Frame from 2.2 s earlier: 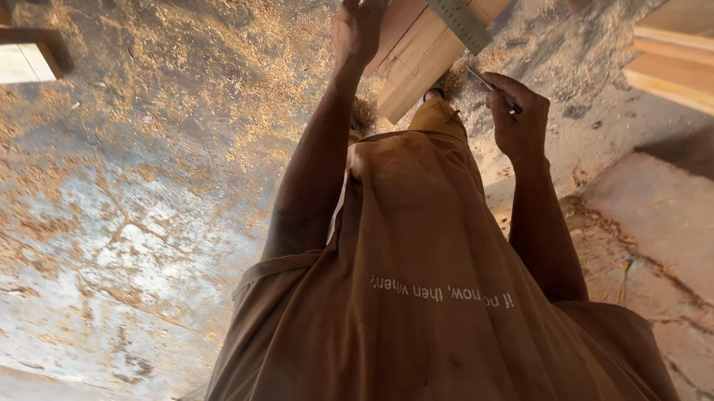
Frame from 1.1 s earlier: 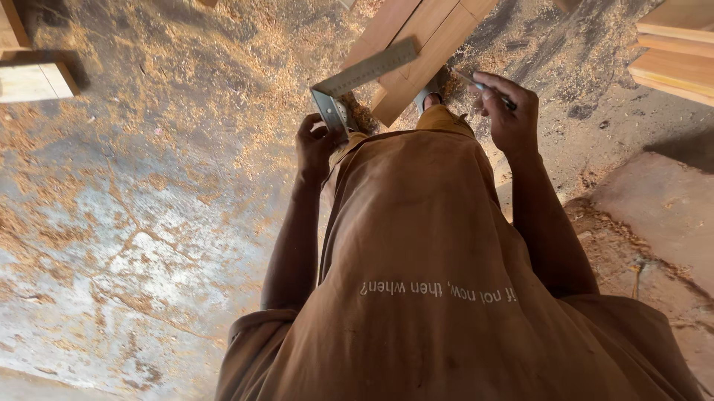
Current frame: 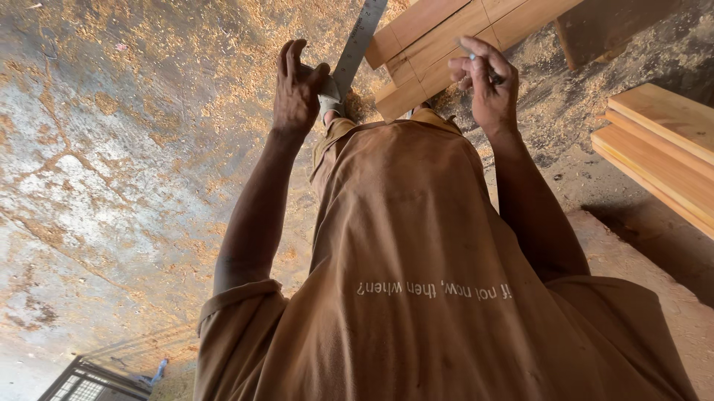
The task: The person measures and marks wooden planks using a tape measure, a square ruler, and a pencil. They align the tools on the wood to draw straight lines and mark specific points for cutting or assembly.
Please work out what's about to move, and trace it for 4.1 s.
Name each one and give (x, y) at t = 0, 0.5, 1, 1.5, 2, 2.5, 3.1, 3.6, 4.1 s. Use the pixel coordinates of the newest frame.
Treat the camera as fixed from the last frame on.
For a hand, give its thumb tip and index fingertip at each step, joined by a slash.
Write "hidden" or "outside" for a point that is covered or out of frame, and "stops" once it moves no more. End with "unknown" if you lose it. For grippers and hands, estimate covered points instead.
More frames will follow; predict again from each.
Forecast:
metal try square: (349, 58) (346, 70) (344, 57) (347, 57) (348, 60) (404, 2) outside outside outside
pencil: (482, 65) (406, 34) outside (472, 9) (457, 24) (540, 27) (546, 0) hidden hidden
left hand: (318, 79)/(329, 70) (296, 68)/(271, 31) (324, 69)/(303, 55) (327, 70)/(306, 58) (327, 71)/(310, 57) (380, 15)/outside (387, 1)/outside (388, 4)/outside (390, 5)/outside
right hand: (475, 54)/(466, 43) (395, 60)/(390, 39) outside (458, 3)/(448, 5) (444, 15)/(440, 24) (534, 9)/(523, 12) outside outside unknown

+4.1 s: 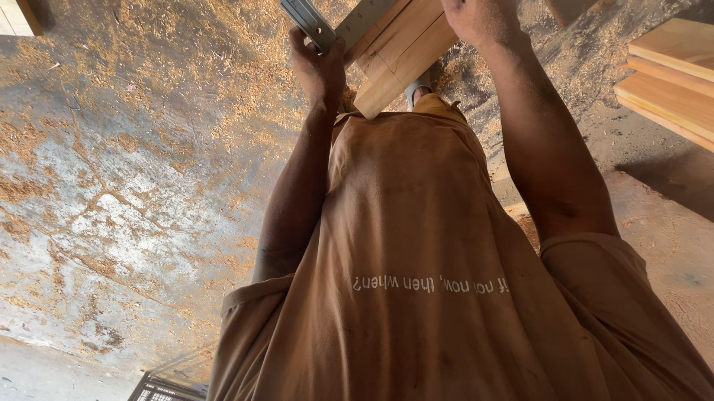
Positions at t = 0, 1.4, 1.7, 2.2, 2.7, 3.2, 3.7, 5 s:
metal try square: (351, 25) outside outside outside outside outside stops
pencil: hidden (447, 41) (487, 35) outside outside outside (451, 19) (452, 53)
left hand: (338, 40)/(313, 28) (330, 1)/(326, 2) (328, 3)/outside (335, 2)/outside (336, 8)/outside (338, 6)/outside (338, 6)/outside (338, 15)/(334, 5)

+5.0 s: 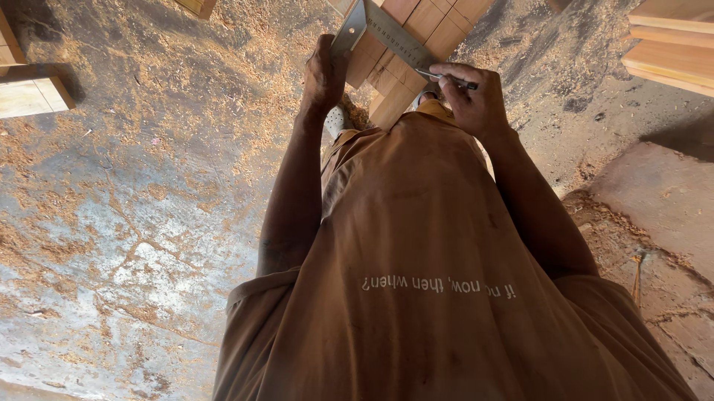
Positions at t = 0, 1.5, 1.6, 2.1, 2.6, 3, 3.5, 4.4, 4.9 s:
metal try square: (382, 29) (381, 29) (381, 28) (378, 32) (389, 40) (392, 41) (399, 44) (399, 48) (394, 43)
pencil: (448, 79) (420, 70) (408, 67) (396, 73) (419, 88) (425, 101) (420, 109) (439, 119) (496, 135)
left hand: (342, 55)/(337, 46) (350, 54)/(343, 44) (350, 54)/(344, 45) (350, 56)/(345, 45) (351, 56)/(344, 46) (352, 56)/(344, 44) (353, 54)/(340, 30) (351, 57)/(339, 35) (355, 63)/(357, 65)
right hand: (443, 78)/(434, 69) (411, 69)/(402, 55) (397, 66)/(391, 48) (386, 68)/(382, 49) (405, 85)/(400, 67) (412, 97)/(411, 80) (411, 101)/(407, 81) (428, 114)/(421, 89) (492, 128)/(488, 125)

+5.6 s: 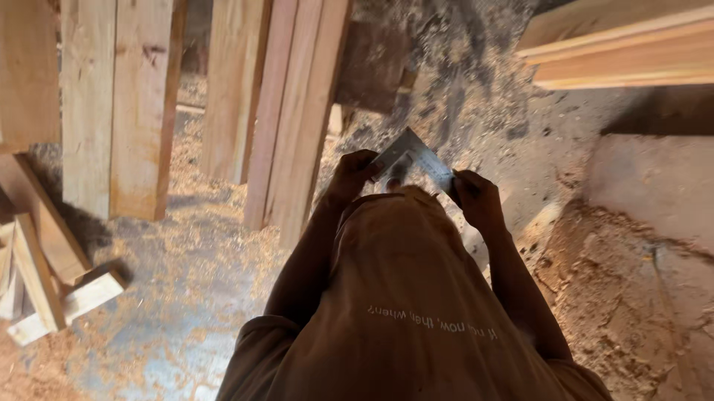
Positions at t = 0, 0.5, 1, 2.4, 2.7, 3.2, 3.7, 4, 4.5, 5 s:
metal try square: (411, 151) (371, 104) (451, 160) (473, 90) (445, 90) (394, 106) (378, 138) (374, 110) (381, 112) (394, 99)
pencil: (466, 184) (510, 178) hidden hidden hidden hidden hidden hidden hidden hidden
black tape measure with strap: hidden hidden hidden (293, 104) (317, 133) (374, 166) (393, 160) (385, 140) (390, 143) (406, 134)
long yellowish wooden plank: (235, 89) (235, 89) (235, 89) (235, 89) (235, 89) (235, 89) (235, 89) (317, 214) (308, 210) (321, 188)
left hand: (377, 162)/(381, 160) (367, 158)/(368, 146) (433, 185)/(427, 180) (321, 107)/(269, 88) (338, 130)/(296, 119) (399, 165)/(352, 157) (402, 174)/(360, 172) (348, 243)/(295, 247) (337, 268)/(284, 247) (356, 310)/(298, 278)
right hand: (458, 176)/(455, 172) (516, 176)/(500, 172) (472, 180)/(474, 150) (453, 101)/(447, 101) (433, 102)/(431, 102) (404, 140)/(384, 109) (394, 160)/(382, 139) (379, 142)/(376, 128) (384, 146)/(380, 124) (397, 129)/(376, 123)

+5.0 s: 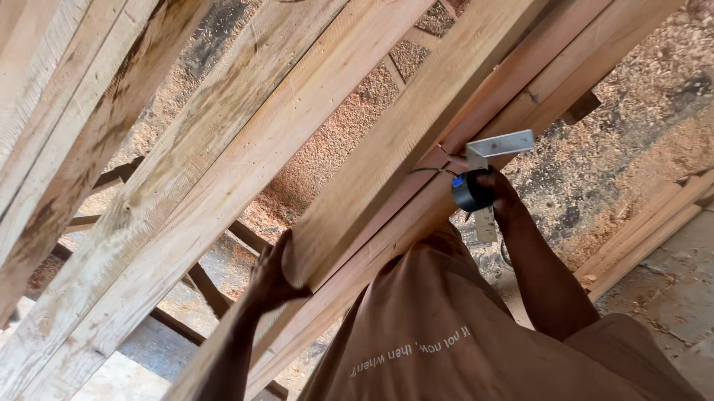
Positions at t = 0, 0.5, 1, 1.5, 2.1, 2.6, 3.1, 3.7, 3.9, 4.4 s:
metal try square: (489, 158) (452, 163) (440, 152) (468, 173) (558, 190) (562, 149) (546, 153) (534, 154) (534, 140) (544, 137)
black tape measure with strap: (473, 190) (440, 199) (433, 187) (445, 226) (525, 228) (531, 184) (526, 173) (514, 177) (514, 164) (519, 160)
long yellowish wooden plank: (374, 173) (367, 193) (341, 187) (366, 188) (460, 189) (441, 198) (413, 212) (419, 188) stops
long pinkish wooden plank: (418, 178) (418, 178) (418, 178) (418, 178) (418, 178) (418, 178) (418, 178) (352, 147) (338, 139) (325, 138)
long tan wooden plank: (424, 203) (424, 203) (424, 203) (424, 203) (424, 203) (424, 203) (424, 203) (365, 173) (355, 170) (347, 166)
left hand: (312, 293)/(286, 226) (320, 323)/(286, 253) (285, 322)/(267, 248) (284, 337)/(274, 263) (365, 292)/(369, 248) (409, 240)/(388, 221) (383, 248)/(364, 244) (344, 161)/(312, 150) (323, 156)/(296, 149) (358, 168)/(328, 173)
right hand: (473, 181)/(455, 162) (451, 185)/(431, 188) (451, 181)/(420, 173) (465, 216)/(439, 188) (541, 227)/(528, 204) (546, 178)/(523, 149) (538, 160)/(516, 148) (525, 162)/(503, 149) (526, 155)/(505, 140) (529, 148)/(517, 132)

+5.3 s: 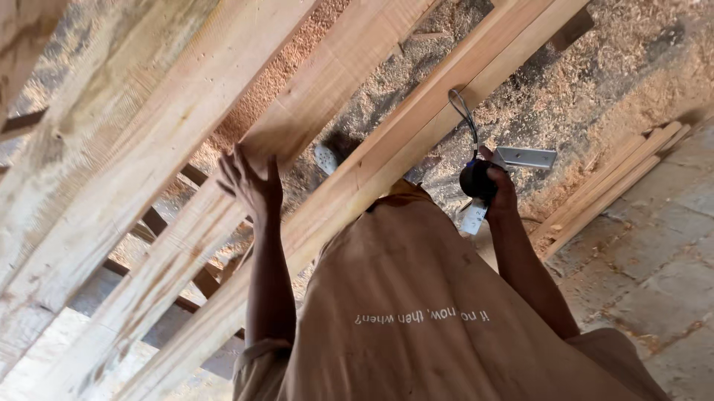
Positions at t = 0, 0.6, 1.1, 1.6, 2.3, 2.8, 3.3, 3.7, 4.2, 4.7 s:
metal try square: (508, 163) (542, 151) (419, 146) (427, 145) (435, 134) (530, 124) (543, 155) (562, 58) (557, 64) (501, 50)
black tape measure with strap: (480, 179) (476, 186) (393, 199) (393, 192) (422, 166) (346, 48) outside (214, 100) stops
long yellowish wooden plank: (363, 198) (297, 256) (280, 310) (265, 287) (531, 1) (531, 1) (531, 1) (531, 1) (304, 252) (316, 259)
long tan wooden plank: (279, 134) (345, 17) stops
left hand: (269, 158)/(230, 149) (242, 282)/(249, 283) (262, 314)/(263, 311) (248, 277)/(252, 269) (385, 164)/(386, 143) (335, 43)/(343, 48) outside/(234, 2) (356, 152)/(335, 151) (416, 174)/(427, 178) (399, 161)/(409, 153)
right hand: (492, 172)/(482, 152) (492, 162)/(496, 136) (409, 177)/(404, 154) (411, 175)/(407, 147) (418, 167)/(426, 120) (501, 131)/(505, 129) (526, 156)/(516, 152) (523, 72)/(533, 61) (513, 79)/(550, 82) (474, 74)/(496, 71)

